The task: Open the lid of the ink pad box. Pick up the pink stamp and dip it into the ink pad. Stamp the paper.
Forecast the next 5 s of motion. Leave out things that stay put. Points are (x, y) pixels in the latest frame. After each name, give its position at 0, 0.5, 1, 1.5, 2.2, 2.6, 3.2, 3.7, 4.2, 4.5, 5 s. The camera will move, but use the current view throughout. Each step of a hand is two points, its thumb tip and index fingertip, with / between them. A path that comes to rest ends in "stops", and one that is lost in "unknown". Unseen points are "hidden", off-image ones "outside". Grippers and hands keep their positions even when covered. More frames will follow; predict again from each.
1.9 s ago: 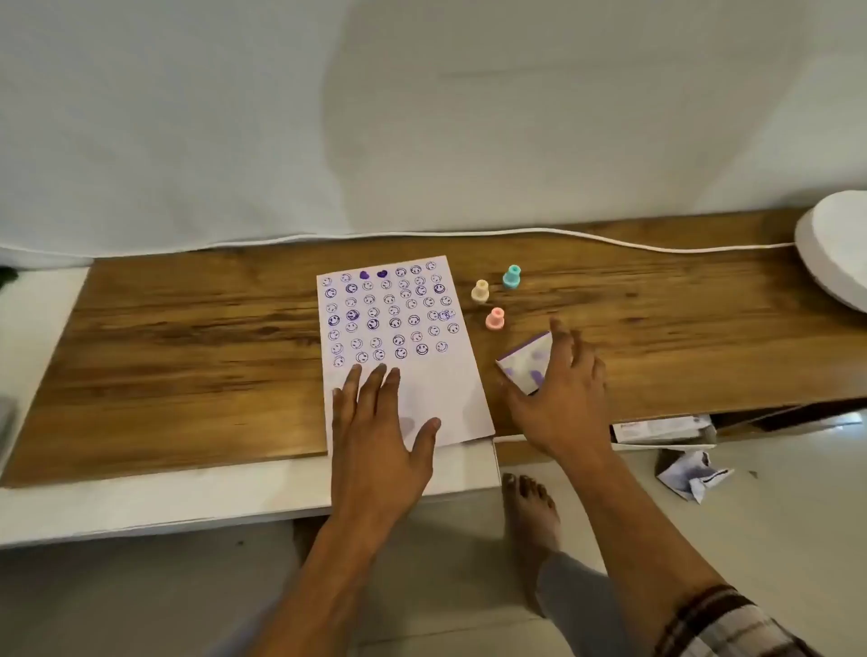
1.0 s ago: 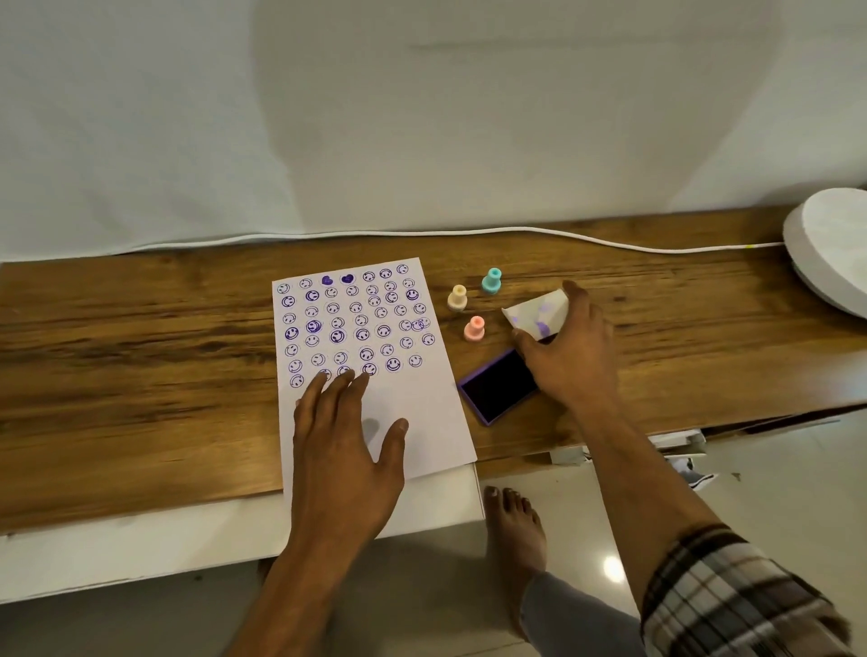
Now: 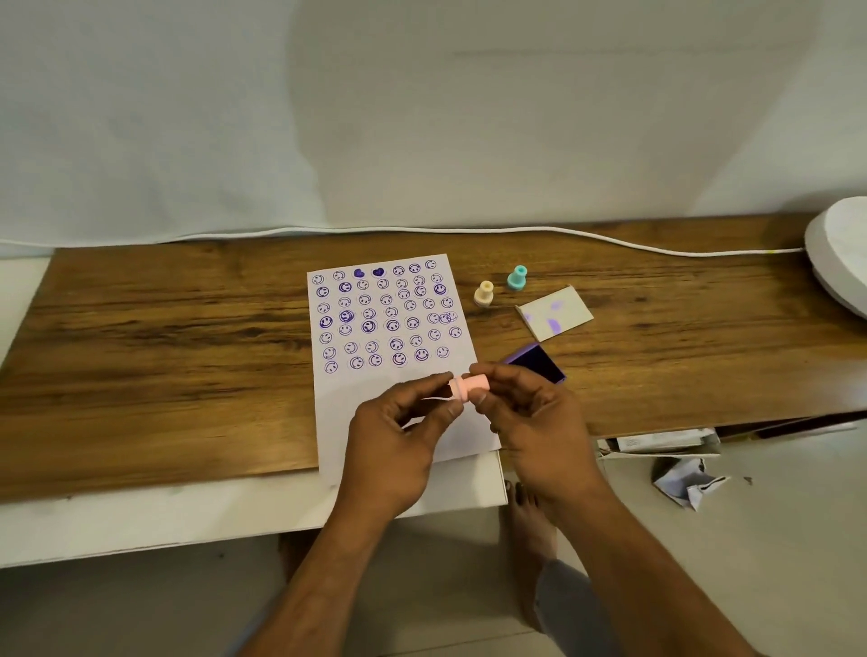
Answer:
pink stamp: (473, 386) (476, 372) (510, 368) (505, 377) (503, 372) (461, 340) (460, 350) (459, 350) (504, 321) (465, 369) (452, 379)
small pink stamp cap: (454, 389) (440, 378) (434, 382) (428, 382) (420, 408) (422, 405) (421, 404) (419, 405) (426, 388) (429, 382) (435, 383)
left hand: (454, 406)/(448, 374) (439, 388)/(447, 382) (434, 392)/(432, 380) (428, 392)/(426, 380) (424, 409)/(419, 402) (424, 406)/(419, 405) (424, 405)/(419, 401) (425, 406)/(418, 401) (425, 398)/(423, 383) (427, 397)/(426, 378) (428, 390)/(432, 378)
right hand: (473, 394)/(474, 369) (479, 383)/(475, 356) (516, 375)/(516, 352) (512, 393)/(516, 365) (510, 375)/(514, 353) (471, 347)/(468, 326) (471, 352)/(465, 336) (469, 351)/(462, 330) (502, 332)/(506, 315) (469, 376)/(467, 353) (457, 386)/(452, 360)

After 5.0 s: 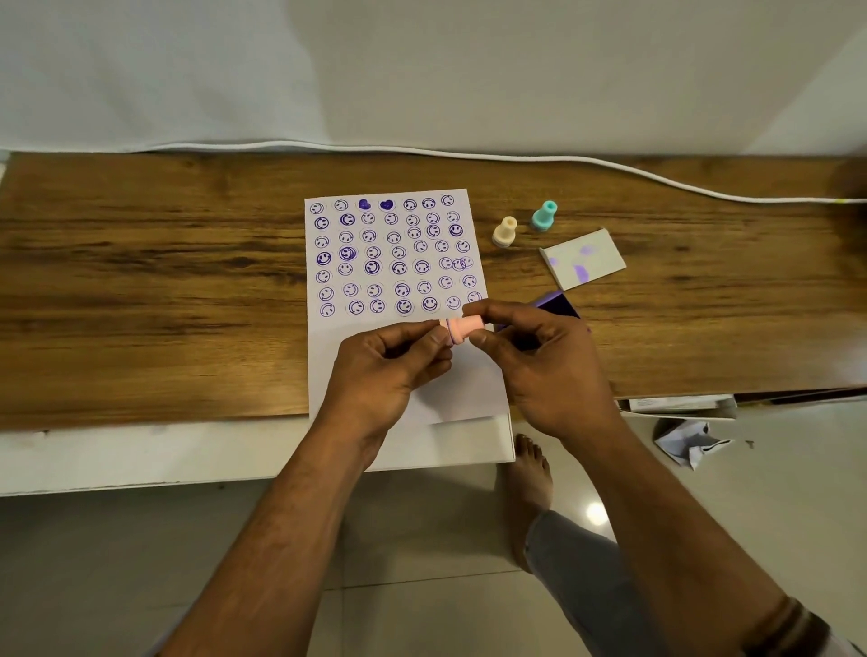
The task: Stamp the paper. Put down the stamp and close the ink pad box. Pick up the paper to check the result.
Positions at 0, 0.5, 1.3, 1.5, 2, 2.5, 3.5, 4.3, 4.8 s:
white ink-stained ink pad lid: (585, 259) (585, 259) (585, 259) (585, 259) (585, 259) (582, 251) (541, 324) (477, 360) (471, 344)
purple ink pad base: (553, 309) (553, 309) (553, 309) (553, 309) (553, 309) (553, 309) (533, 313) (457, 368) (451, 347)
pink stamp: (465, 326) (466, 328) (466, 307) (511, 286) (523, 277) stops
small pink stamp cap: (446, 329) (451, 334) (447, 311) hidden hidden hidden hidden hidden hidden
left hand: (437, 337)/(442, 324) (438, 340)/(451, 337) (446, 326)/(439, 298) (439, 322)/(433, 298) (420, 321)/(424, 294) (406, 318)/(405, 292) (391, 304)/(390, 283) (452, 348)/(473, 344) (459, 354)/(453, 320)
right hand: (471, 335)/(467, 305) (473, 337)/(468, 308) (467, 312)/(471, 286) (507, 281)/(512, 264) (517, 274)/(533, 256) (549, 254)/(614, 215) (499, 337)/(572, 279) (441, 408)/(486, 299) (496, 339)/(507, 318)

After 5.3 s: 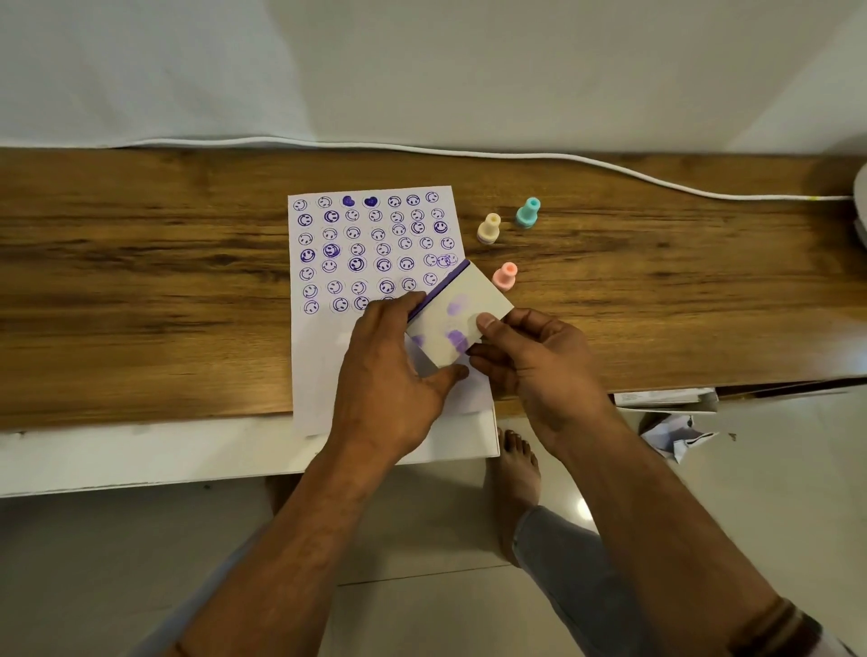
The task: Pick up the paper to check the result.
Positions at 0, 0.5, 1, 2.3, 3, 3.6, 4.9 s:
white ink-stained ink pad lid: (458, 313) (454, 311) (450, 314) (449, 333) (455, 335) (547, 314) (559, 311)
purple ink pad base: (458, 341) (471, 337) hidden (413, 363) (422, 370) hidden hidden
white paper with purple stamp marks: (386, 302) (386, 302) (386, 302) (386, 302) (386, 302) (386, 302) (380, 260)
left hand: (472, 363)/(417, 294) (459, 358)/(414, 293) (406, 293)/(427, 292) (420, 318)/(445, 308) (449, 327)/(454, 323) (368, 299)/(376, 303) (304, 317)/(306, 294)
right hand: (480, 320)/(484, 316) (475, 321)/(479, 318) (478, 317)/(478, 297) (430, 384)/(468, 266) (416, 375)/(471, 263) (512, 326)/(588, 278) (450, 328)/(469, 290)

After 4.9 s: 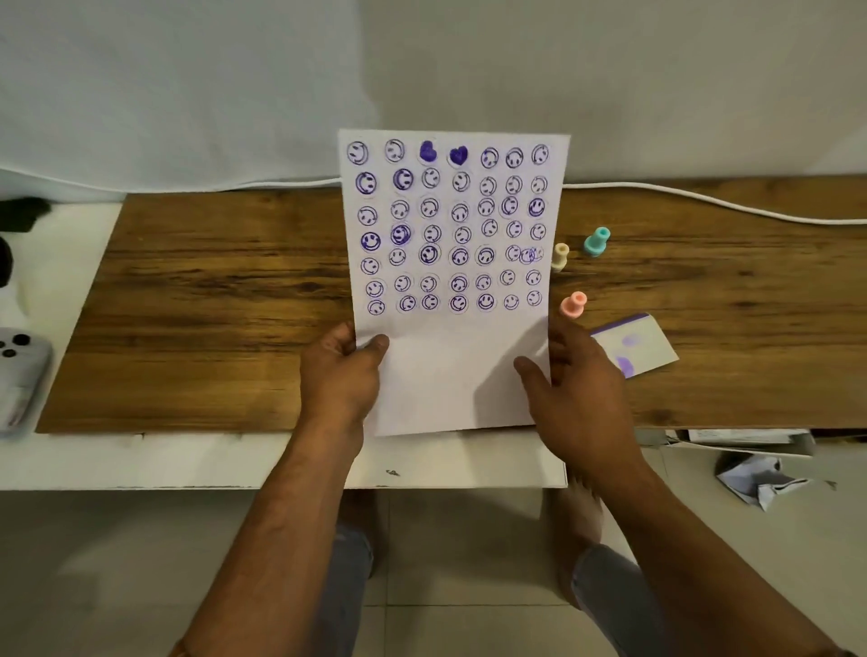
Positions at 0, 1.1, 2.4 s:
left hand: (382, 342)/(385, 320) (384, 332)/(385, 319) (383, 336)/(356, 295)
right hand: (521, 356)/(540, 319) (538, 337)/(543, 333) (532, 335)/(539, 334)

